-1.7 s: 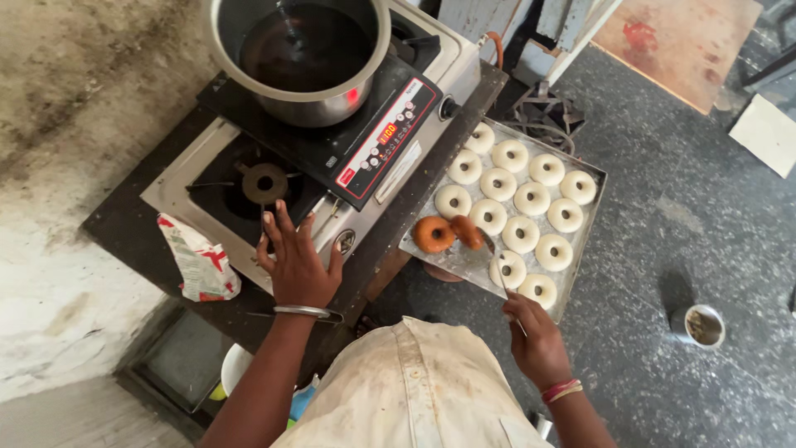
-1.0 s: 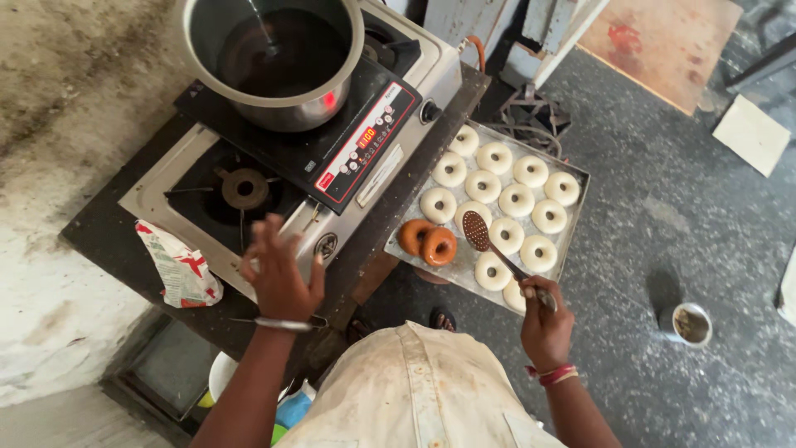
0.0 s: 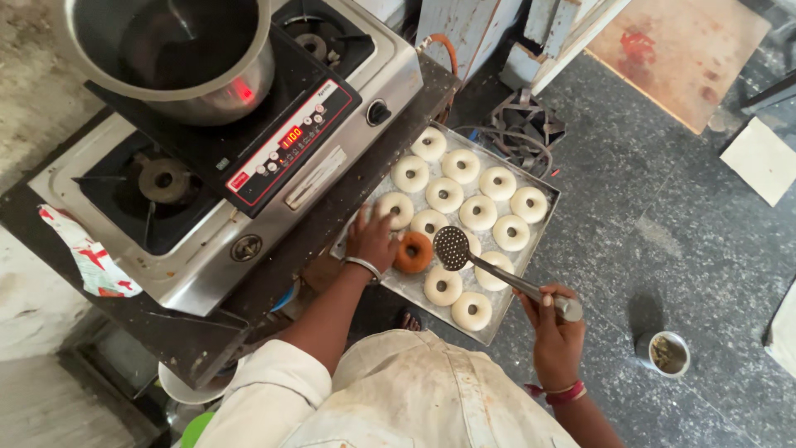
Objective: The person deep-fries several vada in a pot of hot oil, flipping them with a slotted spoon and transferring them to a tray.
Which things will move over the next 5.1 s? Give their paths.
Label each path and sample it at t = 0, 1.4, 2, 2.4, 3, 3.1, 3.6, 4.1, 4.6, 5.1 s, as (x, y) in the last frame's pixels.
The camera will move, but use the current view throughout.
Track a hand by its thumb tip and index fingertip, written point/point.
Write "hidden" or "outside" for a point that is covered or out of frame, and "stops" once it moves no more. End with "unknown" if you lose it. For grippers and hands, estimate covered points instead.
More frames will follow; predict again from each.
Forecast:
slotted metal spoon: (498, 271) (393, 204) (191, 185) (190, 210) (164, 198) stops
pale dough ring: (443, 286) (443, 286) (443, 286) (443, 286) (443, 286) (443, 286) (443, 286) (443, 286) (428, 270) (428, 270)
left hand: (398, 238)/(391, 213) (316, 308)/(302, 288) (277, 333)/(280, 323) (262, 329)/(265, 323) (346, 314)/(343, 312) (367, 316)/(363, 312) (419, 286)/(407, 277) (411, 282)/(406, 279) (410, 284)/(403, 283) (405, 285)/(400, 286)
right hand: (547, 296)/(541, 290) (517, 225)/(505, 225) (263, 219)/(255, 212) (248, 247)/(243, 246) (394, 246)/(391, 241) (426, 252)/(425, 247) (434, 268)/(439, 259) (425, 271)/(438, 260) stops

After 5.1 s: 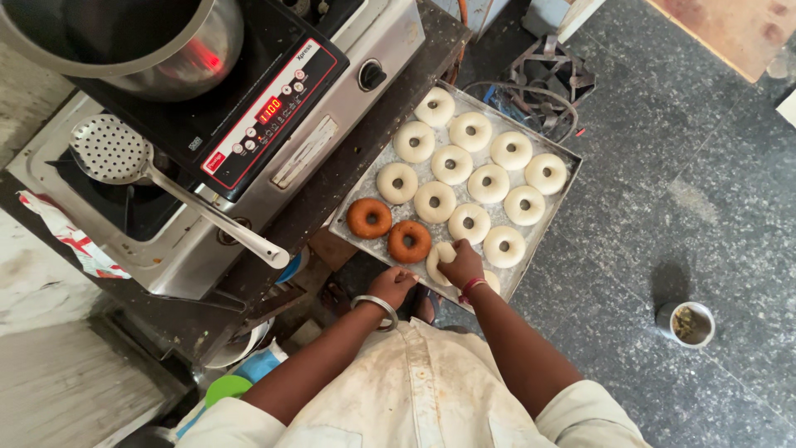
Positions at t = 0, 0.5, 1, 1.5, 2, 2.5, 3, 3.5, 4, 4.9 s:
pale dough ring: (443, 263) (440, 261) (442, 258) (454, 260) (456, 258) (457, 269) (457, 270) (462, 273) (476, 252) (479, 226)
left hand: (421, 274)/(415, 274) (421, 274)/(416, 274) (428, 264)/(425, 260) (437, 264)/(445, 250) (443, 256)/(447, 249) (440, 264)/(438, 261) (438, 270)/(439, 265) (440, 273)/(440, 272) (452, 263)/(459, 251) (427, 187)/(492, 219)
right hand: (436, 261)/(452, 245) (441, 262)/(446, 246) (444, 269)/(449, 251) (450, 270)/(458, 252) (449, 272)/(456, 253) (450, 282)/(453, 266) (450, 291)/(448, 275) (456, 285)/(459, 269) (471, 273)/(474, 258) (496, 238)/(498, 221)

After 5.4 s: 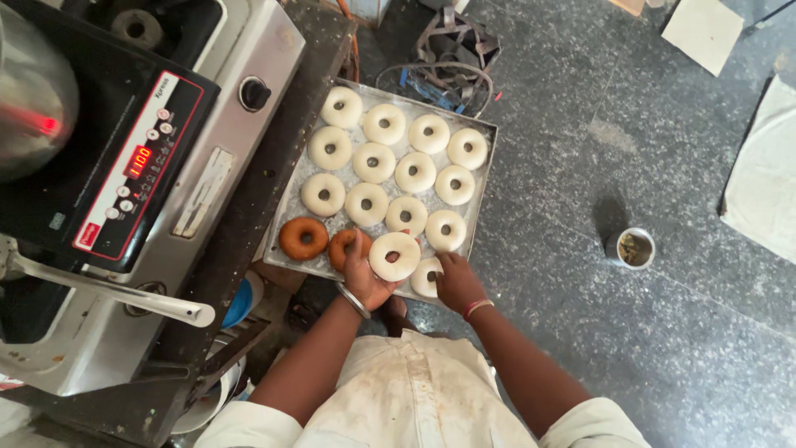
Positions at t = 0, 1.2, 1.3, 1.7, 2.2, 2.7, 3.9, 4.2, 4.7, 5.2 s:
slotted metal spoon: (60, 277) (60, 277) (60, 277) (60, 277) (60, 277) (60, 277) (60, 277) (60, 277) (60, 277) (89, 285)
pale dough ring: (394, 256) (395, 267) (392, 270) (377, 279) (242, 248) outside outside outside stops
pale dough ring: (429, 276) (434, 283) (433, 284) (435, 274) (315, 224) outside outside outside stops
left hand: (352, 229)/(407, 233) (355, 240)/(404, 242) (358, 244)/(403, 246) (373, 273)/(385, 255) (241, 273)/(247, 224) outside outside outside (132, 382)/(156, 381) (134, 412)/(156, 403)
right hand: (440, 275)/(437, 259) (434, 284)/(432, 267) (437, 285)/(430, 268) (436, 271)/(430, 258) (321, 220)/(301, 193) outside outside outside (221, 298)/(226, 302) (169, 301)/(178, 313)

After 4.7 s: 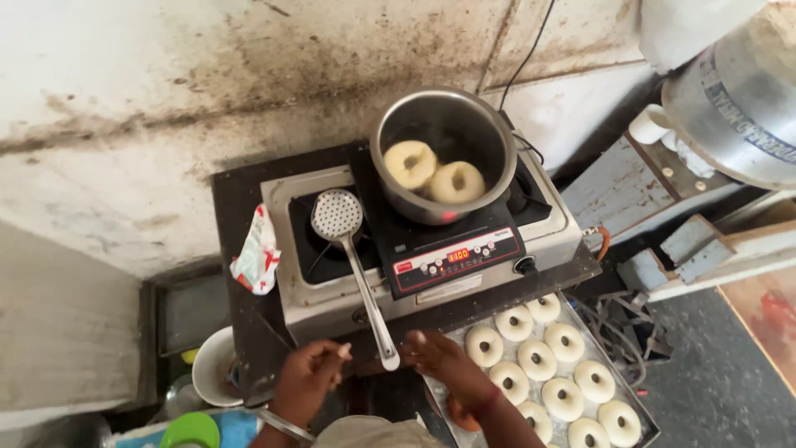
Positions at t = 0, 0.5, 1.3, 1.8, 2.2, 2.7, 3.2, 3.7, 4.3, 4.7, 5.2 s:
slotted metal spoon: (357, 268) (373, 271) (480, 231) (505, 180) (488, 172) (508, 165) (501, 174) (548, 186) (509, 175) (499, 171) (502, 190)
left hand: (347, 347)/(350, 357) (336, 368)/(341, 372) (355, 299)/(340, 275) stops
right hand: (424, 340)/(410, 340) (392, 313)/(385, 322) (492, 337)/(489, 327) (553, 253)/(551, 232) (543, 222)/(537, 204) (563, 232)/(560, 207) (554, 233)/(552, 211) (622, 251)/(617, 226) (569, 230)/(561, 205) (556, 238)/(542, 213) (551, 251)/(555, 247)

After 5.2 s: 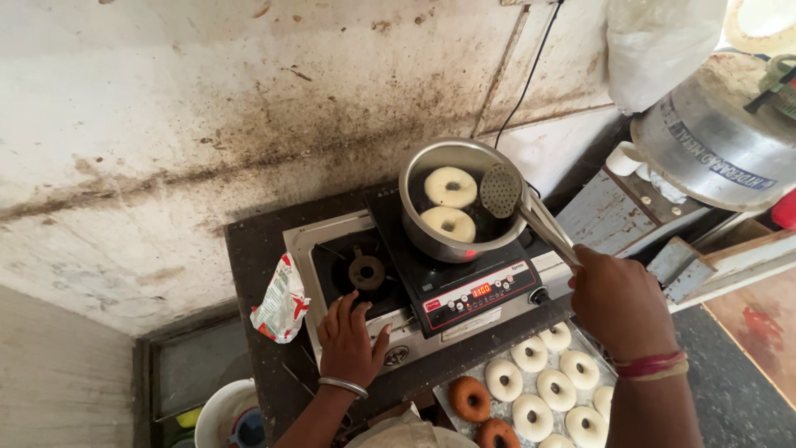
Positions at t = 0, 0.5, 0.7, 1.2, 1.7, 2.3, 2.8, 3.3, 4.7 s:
slotted metal spoon: (532, 219) (548, 191) (539, 180) (538, 198) (519, 218) (529, 217) (533, 222) (521, 223) (531, 224)
left hand: (386, 327)/(366, 305) (386, 325)/(365, 303) (387, 326)/(366, 303) (386, 325)/(366, 303) (389, 318)/(363, 293) (377, 302)/(357, 280) stops
right hand: (577, 274)/(579, 270) (610, 258)/(598, 235) (591, 259)/(586, 231) (553, 283)/(563, 273) (543, 292)/(550, 296) (557, 295)/(553, 298) (557, 301)/(559, 304) (545, 296)/(546, 298) (562, 296)/(570, 301)

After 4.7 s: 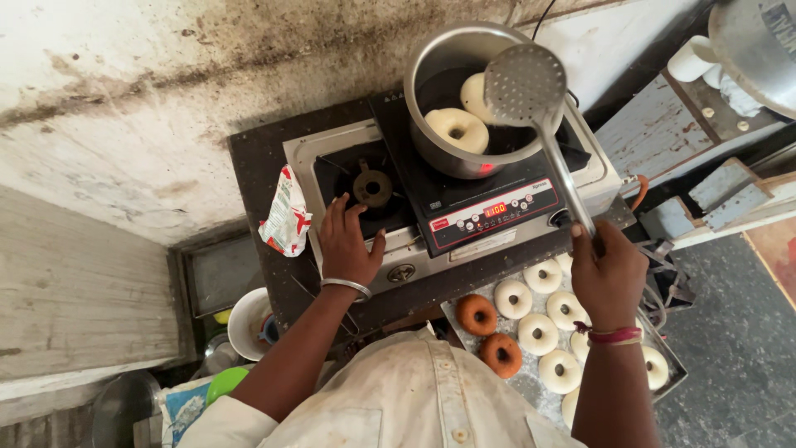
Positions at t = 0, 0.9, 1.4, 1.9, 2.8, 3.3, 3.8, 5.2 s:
slotted metal spoon: (551, 143) (543, 139) (507, 119) (541, 118) (550, 104) (532, 105) (562, 130) (547, 134)
pale dough ring: (483, 97) (483, 97) (483, 97) (475, 101) (458, 96) stops
right hand: (578, 225)/(586, 232) (589, 211)/(594, 211) (573, 167)/(580, 162) (604, 170)/(608, 165) (611, 170)/(611, 161) (598, 155)/(586, 141) (643, 186)/(639, 173) (609, 202)/(609, 188)

